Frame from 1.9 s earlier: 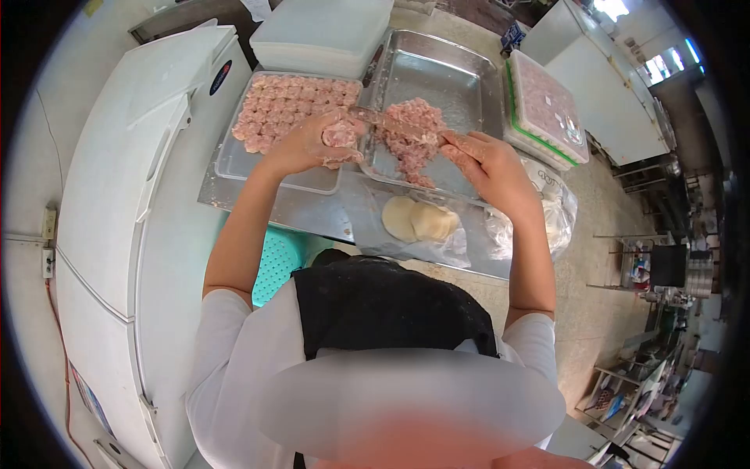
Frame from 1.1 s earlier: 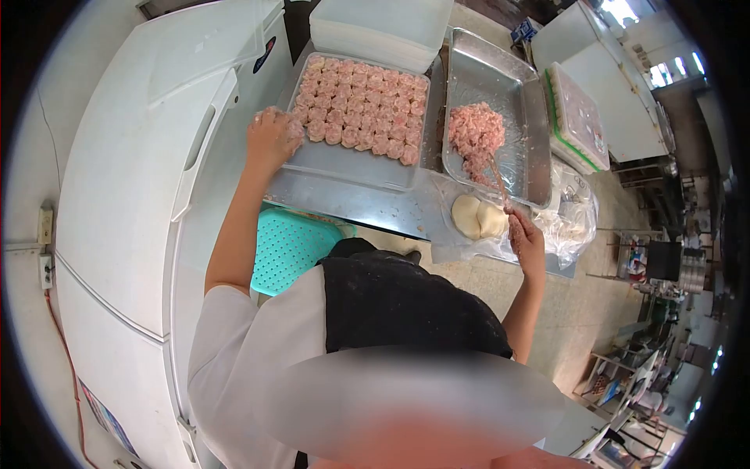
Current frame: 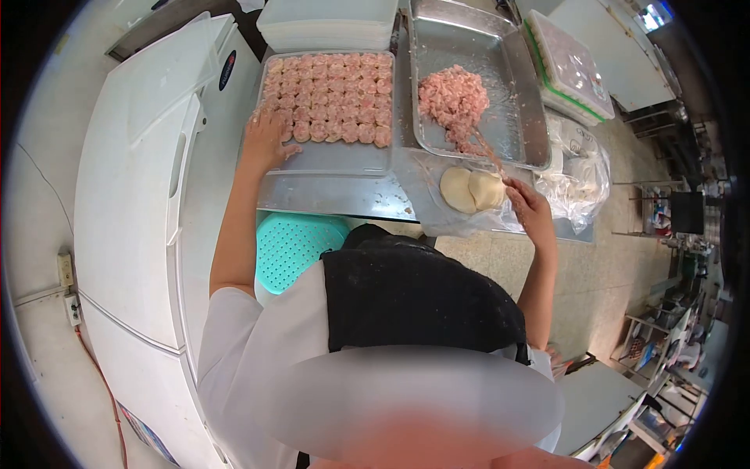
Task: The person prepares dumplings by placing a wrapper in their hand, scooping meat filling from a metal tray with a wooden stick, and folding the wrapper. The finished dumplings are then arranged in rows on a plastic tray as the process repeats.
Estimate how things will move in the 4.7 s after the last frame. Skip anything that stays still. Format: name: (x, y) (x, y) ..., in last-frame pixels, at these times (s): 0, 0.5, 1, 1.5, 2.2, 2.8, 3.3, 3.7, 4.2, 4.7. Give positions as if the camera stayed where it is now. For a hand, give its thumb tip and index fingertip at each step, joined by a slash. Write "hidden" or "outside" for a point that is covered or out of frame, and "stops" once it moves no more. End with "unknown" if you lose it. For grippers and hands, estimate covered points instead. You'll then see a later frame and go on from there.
wooden spreading stick: (493, 158) (516, 129) (513, 127) (510, 117) (492, 131) (489, 123) (485, 148) (500, 146) (518, 138) (478, 125)
left hand: (291, 142)/(281, 115) (349, 141)/(337, 119) (384, 145)/(363, 113) (341, 153)/(320, 118) (362, 153)/(350, 134) (475, 196)/(481, 183) (488, 180)/(483, 174) (459, 195)/(454, 183) (456, 180)/(452, 173) (460, 166)/(460, 156)
right hand: (510, 191)/(508, 185) (534, 142)/(536, 143) (537, 132)/(541, 136) (532, 123)/(535, 127) (509, 139)/(519, 143) (511, 126)/(514, 129) (501, 149)/(503, 151) (517, 147)/(522, 148) (539, 150)/(537, 152) (491, 123)/(496, 126)

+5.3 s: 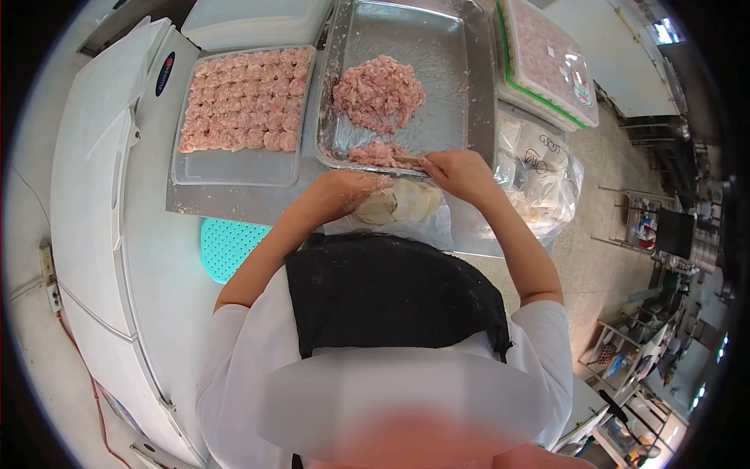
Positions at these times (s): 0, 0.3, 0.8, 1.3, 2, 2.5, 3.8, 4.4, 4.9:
wooden spreading stick: (405, 161) (427, 122) (407, 126) (463, 116) (431, 108) (428, 135) (247, 201) (408, 208) (421, 222)
dumpling wrapper with meat filling: (375, 193) (374, 150) (361, 108) (401, 106) (374, 105) (383, 125) (227, 179) (281, 171) (286, 161)
left hand: (369, 195)/(384, 185) (372, 130)/(384, 123) (314, 80)/(359, 78) (381, 80)/(391, 69) (391, 118)/(379, 106) (400, 143)/(401, 103) (247, 213)/(249, 166) (287, 179)/(278, 155) (281, 171)/(276, 141)
right hand: (426, 164)/(431, 166) (444, 136)/(432, 142) (443, 154)/(438, 140) (488, 141)/(478, 130) (462, 134)/(458, 117) (470, 153)/(458, 139) (299, 235)/(304, 213) (413, 255)/(419, 240) (425, 264)/(428, 251)

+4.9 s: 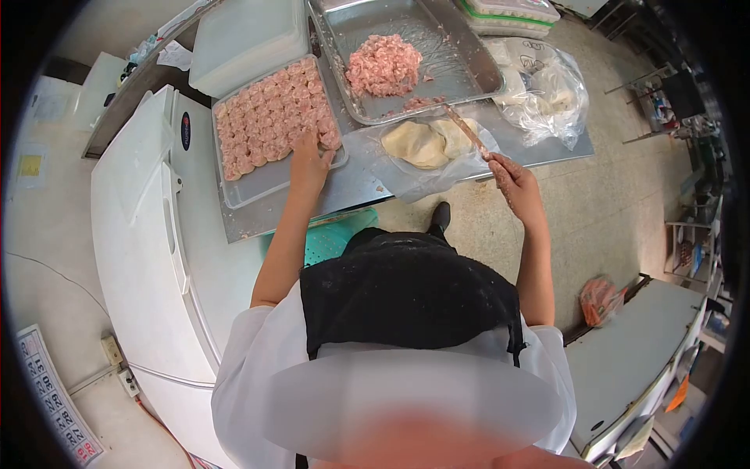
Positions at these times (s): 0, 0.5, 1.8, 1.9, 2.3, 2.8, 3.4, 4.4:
wooden spreading stick: (470, 134) (480, 99) (448, 75) (447, 86) (398, 107) (420, 96) (418, 54) (435, 91)
dumpling wrapper with meat filling: hidden hidden (414, 132) (396, 133) (308, 114) (364, 131) (373, 75) (322, 65)
left hand: (330, 153)/(317, 128) (383, 139)/(385, 127) (413, 136)/(417, 126) (389, 133)/(391, 124) (292, 113)/(293, 107) (359, 118)/(362, 117) (345, 60)/(359, 62) (323, 63)/(317, 54)
right hand: (492, 166)/(488, 159) (505, 128)/(501, 123) (469, 71)/(472, 75) (482, 79)/(484, 81) (417, 105)/(423, 108) (437, 98)/(433, 112) (440, 61)/(427, 65) (444, 86)/(456, 86)

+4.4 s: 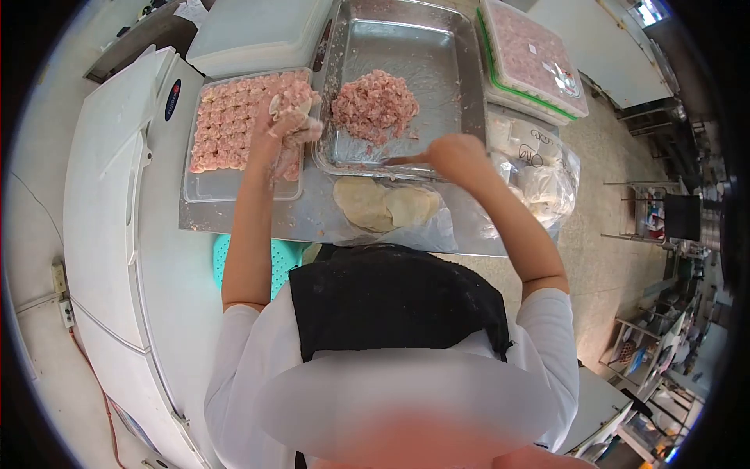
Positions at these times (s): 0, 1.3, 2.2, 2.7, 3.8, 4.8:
wooden spreading stick: (409, 159) (414, 113) (389, 137) (299, 168) (410, 194) (422, 144)
dumpling wrapper with meat filling: (293, 110) (381, 99) (355, 131) (260, 162) (288, 186) (288, 186)
left hand: (292, 110)/(296, 91) (394, 117)/(392, 93) (371, 152)/(368, 123) (284, 192)/(281, 143) (276, 188)/(274, 149) (365, 208)/(364, 195)
right hand: (420, 158)/(434, 161) (455, 127)/(444, 115) (437, 152)/(430, 136) (339, 197)/(342, 177) (423, 227)/(425, 216) (441, 152)/(444, 155)

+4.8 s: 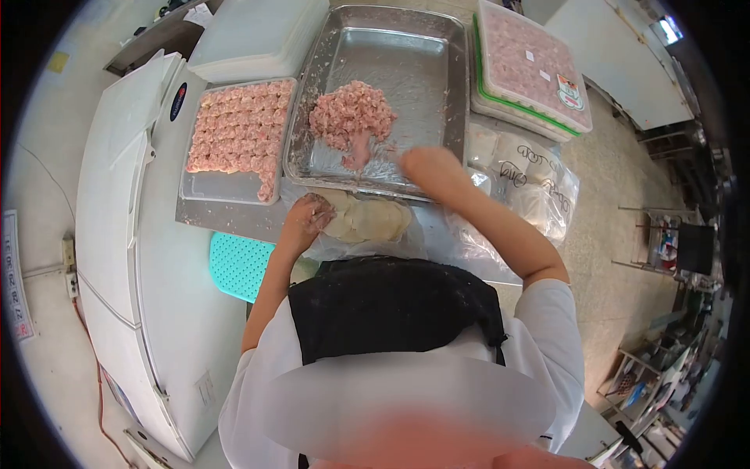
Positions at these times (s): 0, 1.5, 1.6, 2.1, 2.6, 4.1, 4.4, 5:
wooden spreading stick: (391, 157) (347, 167) (362, 160) (361, 147) (352, 137) (405, 119) (343, 145) (247, 179)
dumpling wrapper with meat filling: (336, 211) (291, 208) (315, 207) (339, 158) (328, 118) (314, 122) (320, 133) (237, 156)
left hand: (330, 219)/(331, 206) (264, 187)/(279, 190) (295, 207)/(306, 210) (315, 148)/(334, 147) (271, 107)/(317, 95) (327, 134)/(317, 95) (325, 165)/(323, 132) (224, 193)/(226, 162)
right hand: (410, 166)/(415, 169) (362, 168)/(369, 174) (381, 162)/(395, 164) (373, 157)/(366, 168) (382, 155)/(384, 140) (437, 142)/(432, 134) (390, 161)/(387, 147) (272, 204)/(278, 182)

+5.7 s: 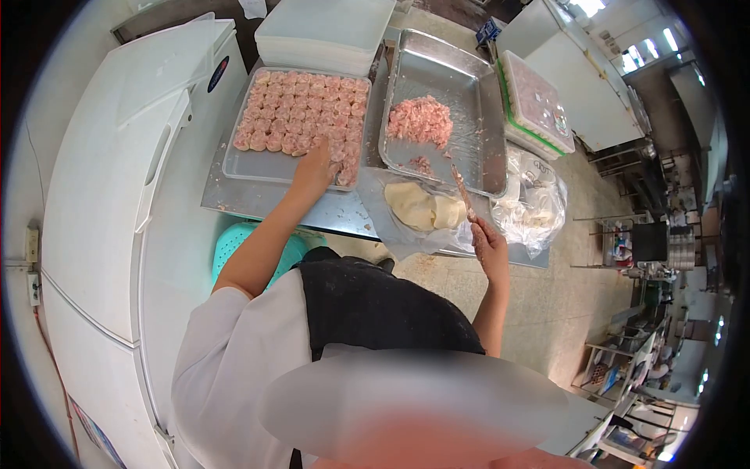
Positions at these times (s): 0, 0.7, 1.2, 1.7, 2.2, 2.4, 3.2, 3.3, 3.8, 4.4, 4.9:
wooden spreading stick: (461, 188) (452, 143) (447, 174) (462, 143) (460, 163) (476, 146) (460, 139) (456, 139) (484, 141) (468, 135) (481, 129)
dumpling wrapper with meat filling: hidden hidden (416, 194) (405, 186) (412, 164) (424, 144) (422, 126) (429, 121) (460, 120) (434, 120) (438, 121)
left hand: (337, 166)/(325, 140) (336, 168)/(331, 149) (416, 204)/(413, 195) (403, 180)/(399, 181) (405, 153)/(405, 145) (417, 131)/(423, 127) (399, 97)/(423, 107) (401, 98)/(431, 103) (473, 137)/(470, 119) (448, 132)/(436, 115) (450, 132)/(442, 114)
right hand: (473, 226)/(471, 218) (473, 158)/(466, 148) (467, 177)/(456, 174) (480, 149)/(472, 144) (478, 172)/(469, 174) (488, 157)/(477, 155) (485, 161)/(484, 153) (483, 158)/(480, 154) (505, 153)/(491, 151) (485, 143)/(480, 136) (504, 145)/(497, 138)

